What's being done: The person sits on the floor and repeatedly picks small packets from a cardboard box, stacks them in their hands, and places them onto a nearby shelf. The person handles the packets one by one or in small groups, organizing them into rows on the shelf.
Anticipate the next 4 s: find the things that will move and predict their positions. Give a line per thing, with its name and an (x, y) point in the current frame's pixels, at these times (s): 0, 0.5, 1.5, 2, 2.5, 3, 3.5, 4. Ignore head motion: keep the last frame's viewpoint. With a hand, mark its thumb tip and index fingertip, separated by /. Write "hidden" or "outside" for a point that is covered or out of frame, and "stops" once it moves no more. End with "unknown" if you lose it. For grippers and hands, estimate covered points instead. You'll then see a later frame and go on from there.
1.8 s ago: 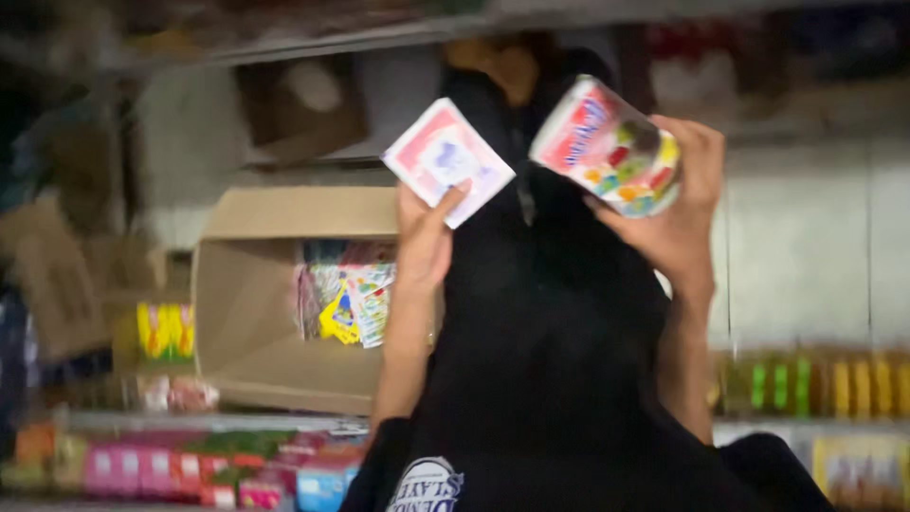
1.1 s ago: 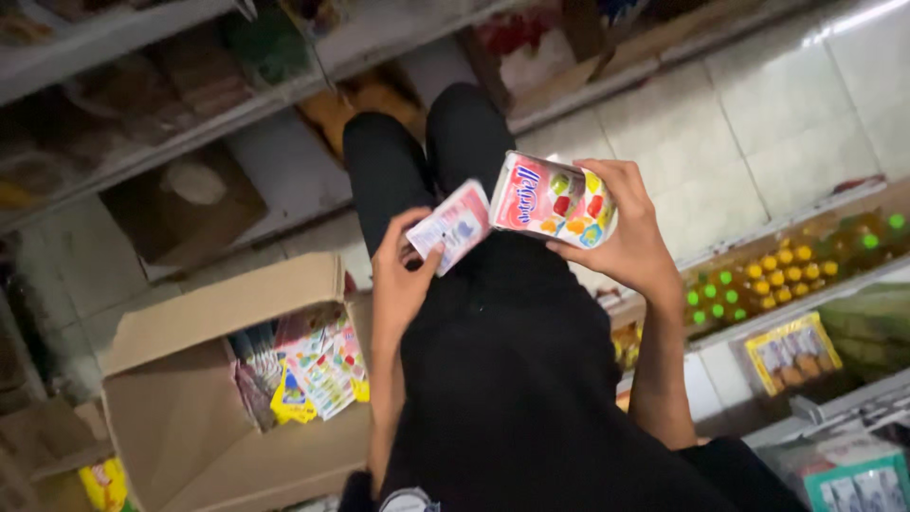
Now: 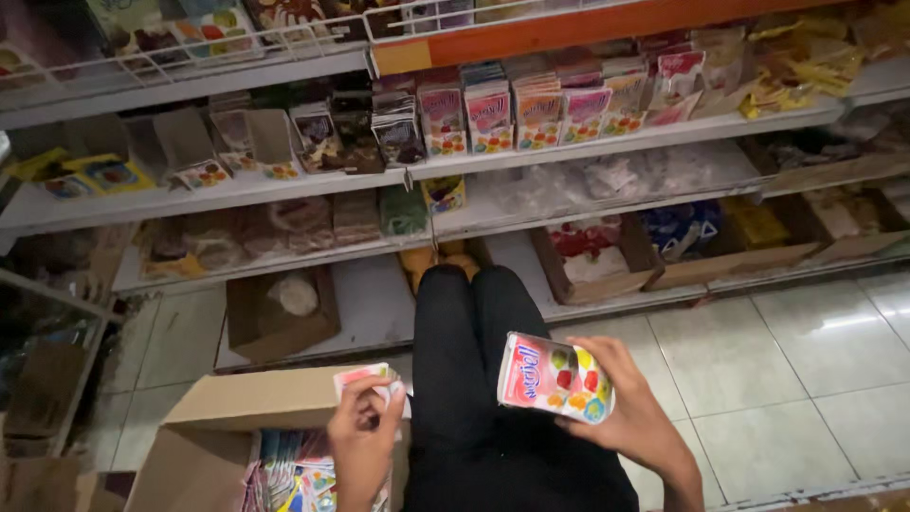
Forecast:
small Nutrijell display carton with stacked packets: (556, 378) (513, 397) (459, 398) (456, 403) (443, 425) (447, 430) (447, 432) (458, 420)
pink jelly powder packet: (370, 388) (366, 396) (439, 395) hidden hidden hidden hidden hidden
pink jelly powder packet: hidden hidden hidden hidden (357, 462) (357, 462) (365, 469) (318, 407)
left hand: (399, 391)/(381, 377) (405, 396)/(401, 380) (476, 403)/(477, 387) (466, 400)/(428, 342) (345, 440)/(336, 432) (382, 486)/(371, 432) (375, 475)/(372, 458) (358, 429)/(361, 409)
right hand: (563, 422)/(568, 338) (526, 442)/(520, 361) (470, 431)/(468, 365) (469, 444)/(462, 372) (459, 451)/(461, 382) (458, 459)/(470, 391) (458, 461)/(468, 391) (474, 451)/(465, 390)

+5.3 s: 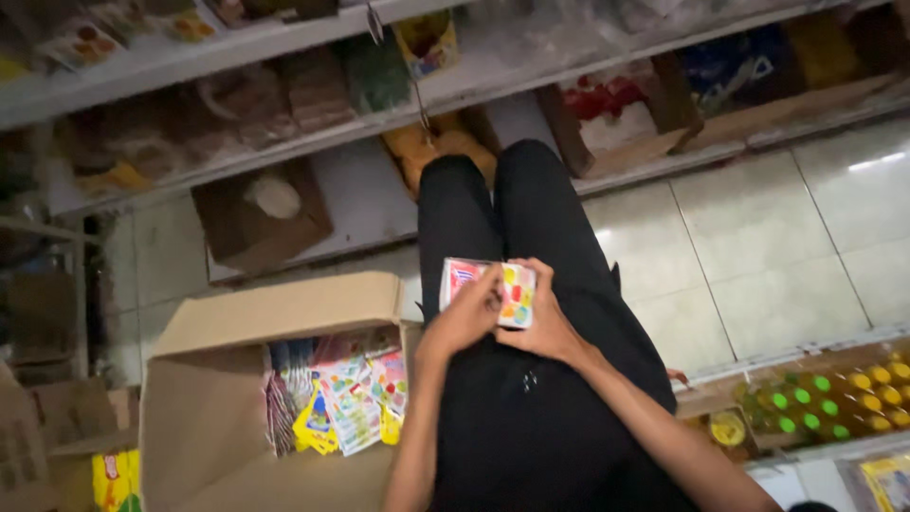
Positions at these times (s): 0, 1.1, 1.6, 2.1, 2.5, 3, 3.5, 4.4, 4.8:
small Nutrijell display carton with stacked packets: (492, 293) (470, 330) (463, 330) (461, 327) (462, 305) (473, 288) (479, 287) (486, 293) (483, 293)
pink jelly powder packet: hidden hidden hidden (370, 353) (381, 338) (446, 326) (417, 310) (407, 313) (463, 285)
left hand: (507, 304)/(508, 283) (339, 358)/(334, 338) (406, 354)/(406, 356) (370, 350)/(351, 329) (389, 303)/(372, 286) (469, 329)/(448, 296) (435, 348)/(428, 330) (403, 315)/(387, 286) (497, 288)/(504, 252)
right hand: (494, 330)/(526, 261) (498, 361)/(480, 288) (481, 356)/(476, 288) (476, 352)/(474, 286) (473, 334)/(485, 270) (474, 327)/(503, 262) (485, 327)/(513, 258) (497, 328)/(514, 261) (498, 331)/(514, 261)

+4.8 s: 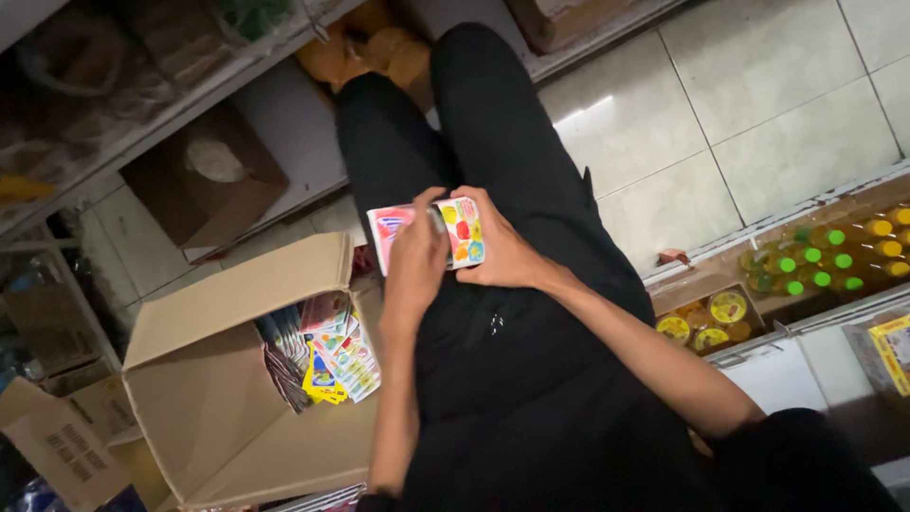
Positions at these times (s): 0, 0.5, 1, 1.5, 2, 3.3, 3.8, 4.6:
small Nutrijell display carton with stacked packets: (432, 235) (413, 247) (406, 279) (415, 294) (416, 280) (428, 231) (541, 155) (521, 140)
pink jelly powder packet: hidden hidden hidden (390, 297) (376, 293) (380, 263) (438, 84) (299, 223)
left hand: (443, 228)/(438, 186) (423, 261)/(407, 200) (305, 318)/(302, 297) (403, 339)/(392, 299) (383, 317)/(372, 294) (374, 280)/(374, 291) (467, 152)/(444, 154) (290, 230)/(299, 233)
right hand: (459, 271)/(457, 190) (441, 279)/(422, 203) (442, 309)/(408, 238) (446, 311)/(408, 253) (444, 301)/(414, 243) (443, 264)/(448, 191) (536, 196)/(591, 131) (520, 182)/(568, 120)

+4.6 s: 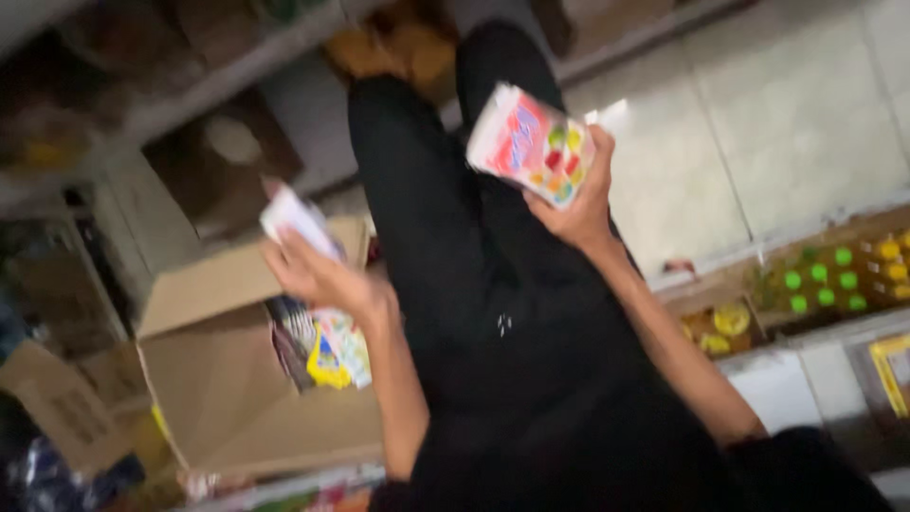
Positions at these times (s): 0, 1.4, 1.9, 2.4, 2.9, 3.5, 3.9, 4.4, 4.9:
small Nutrijell display carton with stacked packets: (533, 146) (505, 154) (448, 183) (402, 295) (414, 280) (422, 310) (428, 295) (426, 274) (426, 273)
pink jelly powder packet: (299, 225) (493, 148) (427, 175) hidden hidden hidden hidden hidden hidden
pink jelly powder packet: hidden hidden hidden hidden hidden (368, 309) (368, 309) (378, 315) (299, 363)
left hand: (289, 234)/(299, 235) (517, 163)/(521, 148) (466, 203)/(463, 180) (389, 293)/(351, 243) (403, 282)/(367, 243) (320, 328)/(311, 330) (409, 289)/(409, 280) (403, 318)/(396, 305) (332, 303)/(339, 290)
right hand: (530, 190)/(584, 129) (498, 194)/(541, 125) (462, 223)/(483, 146) (436, 333)/(408, 261) (442, 319)/(417, 249) (453, 335)/(426, 266) (456, 318)/(434, 251) (455, 298)/(435, 231) (453, 300)/(433, 232)

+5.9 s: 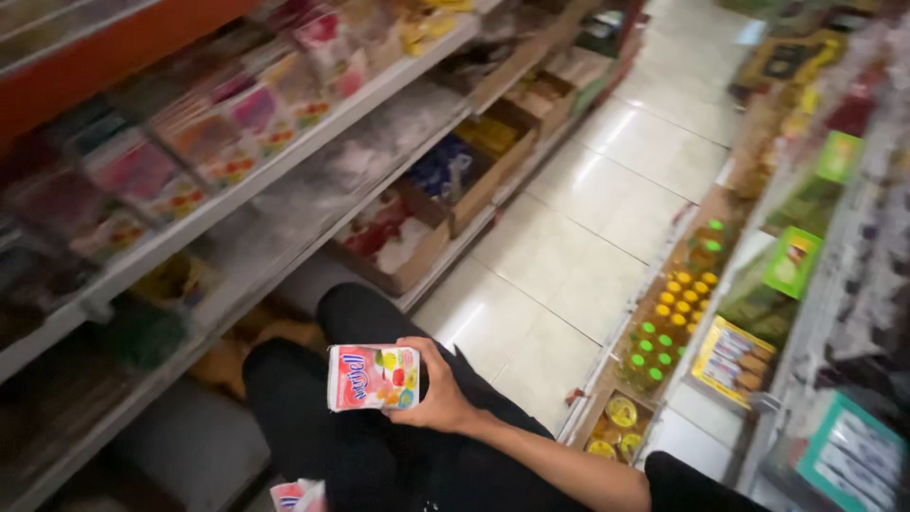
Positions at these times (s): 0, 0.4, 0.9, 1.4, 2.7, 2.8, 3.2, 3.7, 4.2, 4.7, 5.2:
small Nutrijell display carton with stacked packets: (374, 377) (381, 367) (368, 401) (348, 432) outside outside outside outside outside outside outside
pink jelly powder packet: (299, 496) (270, 495) (344, 398) hidden hidden hidden hidden hidden hidden hidden hidden
left hand: (330, 414)/(331, 414) (330, 422)/(325, 426) (375, 401)/(370, 390) (339, 439)/(296, 419) outside outside outside outside outside outside outside
right hand: (390, 412)/(400, 345) (392, 404)/(411, 339) (384, 432)/(387, 356) (370, 461)/(361, 390) outside outside outside outside outside outside/(309, 510) outside/(315, 507)

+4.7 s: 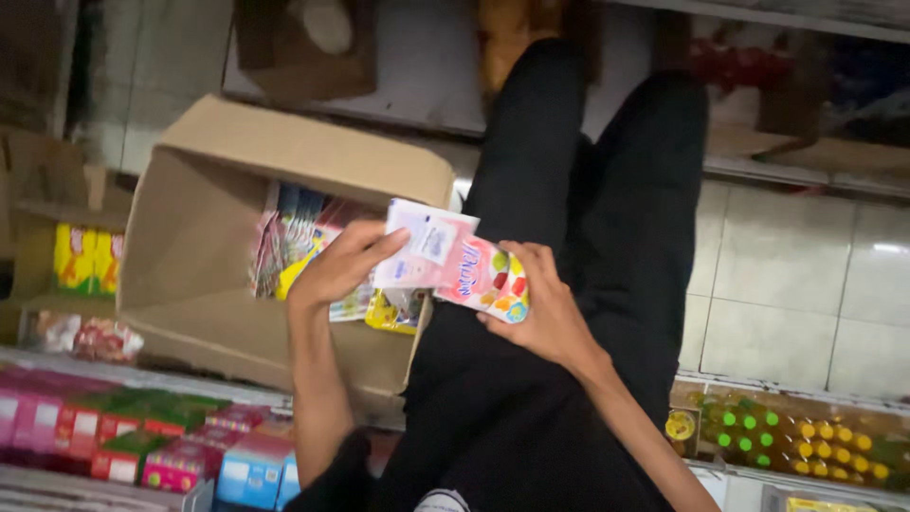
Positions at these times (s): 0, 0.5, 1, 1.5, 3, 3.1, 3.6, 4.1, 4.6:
pink jelly powder packet: (424, 246) (460, 261) (386, 213) (430, 220) (451, 250) (454, 249) hidden hidden hidden
left hand: (408, 236)/(410, 255) (419, 266)/(407, 275) (397, 245)/(386, 255) (431, 248)/(404, 260) (488, 275)/(496, 251) (489, 282)/(500, 252) (481, 281)/(497, 264) (498, 291)/(490, 224) (498, 275)/(508, 224)

